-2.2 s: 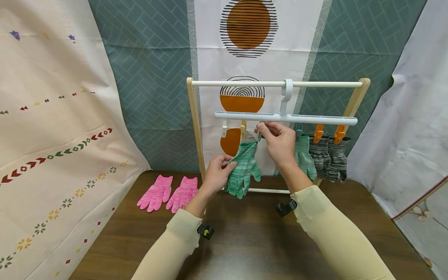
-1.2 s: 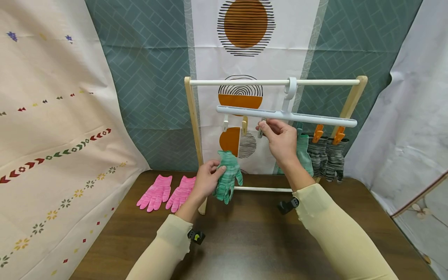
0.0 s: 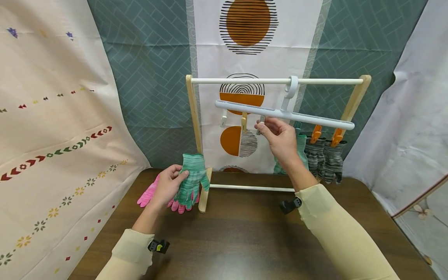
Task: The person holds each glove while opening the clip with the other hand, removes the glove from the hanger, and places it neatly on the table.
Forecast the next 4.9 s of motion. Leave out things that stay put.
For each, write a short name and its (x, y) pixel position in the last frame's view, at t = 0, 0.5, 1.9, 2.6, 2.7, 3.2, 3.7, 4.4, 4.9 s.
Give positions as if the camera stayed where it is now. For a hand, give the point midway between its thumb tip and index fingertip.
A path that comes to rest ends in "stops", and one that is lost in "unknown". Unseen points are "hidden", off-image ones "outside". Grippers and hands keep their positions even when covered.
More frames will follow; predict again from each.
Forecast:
green knit glove: (193, 180) (176, 186) (144, 226) (145, 230) stops
left hand: (185, 172) (168, 178) (138, 215) (133, 224) (133, 224) (132, 222) (131, 208) (141, 189) (157, 181)
right hand: (257, 121) (257, 121) (258, 121) (260, 122) (259, 123) (261, 124) (265, 131) (271, 143) (281, 148)

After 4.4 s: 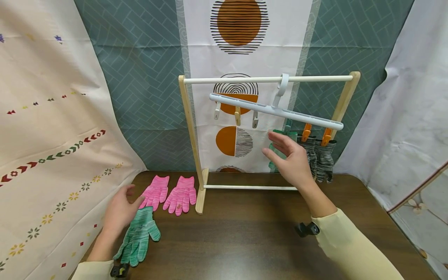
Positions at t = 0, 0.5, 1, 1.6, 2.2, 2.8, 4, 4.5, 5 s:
green knit glove: (280, 149) (280, 149) (280, 149) (280, 149) (280, 149) (280, 149) (274, 164) (278, 170) (280, 174)
left hand: (136, 192) (153, 183) (177, 175) (204, 164) (239, 155) (263, 144) (274, 149) (274, 152) (276, 154)
right hand: (265, 142) (275, 147) (285, 148) (293, 146) (297, 143) (293, 137) (287, 133) (286, 131) (286, 127)

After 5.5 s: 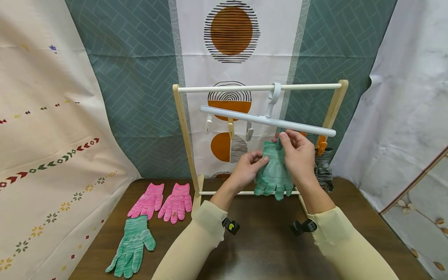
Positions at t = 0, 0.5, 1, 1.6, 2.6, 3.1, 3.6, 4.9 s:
green knit glove: (274, 170) (273, 171) (270, 173) (260, 178) (239, 185) (227, 189) (213, 196) (186, 223)
left hand: (267, 158) (267, 159) (264, 162) (252, 169) (232, 175) (219, 179) (204, 184) (178, 208)

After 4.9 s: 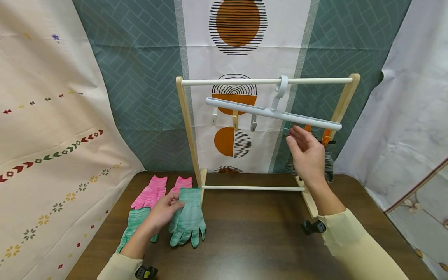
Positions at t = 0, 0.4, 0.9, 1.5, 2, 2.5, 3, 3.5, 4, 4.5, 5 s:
green knit glove: (188, 217) (185, 221) (186, 225) (188, 231) (190, 232) (195, 234) stops
left hand: (181, 202) (177, 209) (174, 214) (172, 219) (170, 217) (168, 213) (172, 202) (184, 190) (196, 188) (204, 187) (207, 188)
right hand: (289, 132) (291, 134) (293, 141) (297, 149) (301, 153) (306, 155) (310, 156) (313, 156) (315, 152) (309, 142) (303, 138)

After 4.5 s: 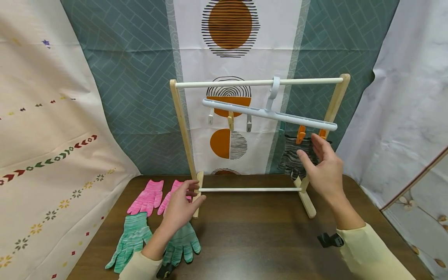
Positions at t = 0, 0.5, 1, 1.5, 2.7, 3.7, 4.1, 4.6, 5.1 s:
gray striped knit glove: (293, 155) (293, 155) (293, 155) (293, 155) (282, 173) (285, 174) (284, 174) (281, 177) (278, 180)
left hand: (200, 190) (203, 191) (209, 188) (232, 175) (276, 154) (281, 161) (280, 161) (277, 165) (272, 169)
right hand: (304, 143) (297, 138) (291, 136) (292, 136) (290, 139) (293, 133) stops

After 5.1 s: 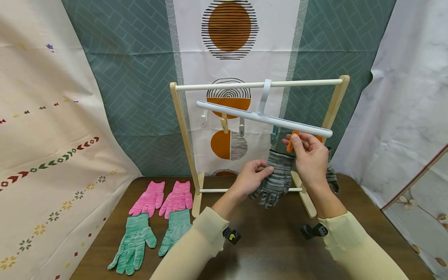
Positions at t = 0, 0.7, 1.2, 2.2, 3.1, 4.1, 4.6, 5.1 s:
gray striped knit glove: (276, 179) (260, 182) (250, 186) (232, 197) (221, 214) (218, 228) stops
left hand: (272, 169) (255, 173) (244, 178) (226, 188) (215, 202) (210, 214) (209, 214) (206, 212)

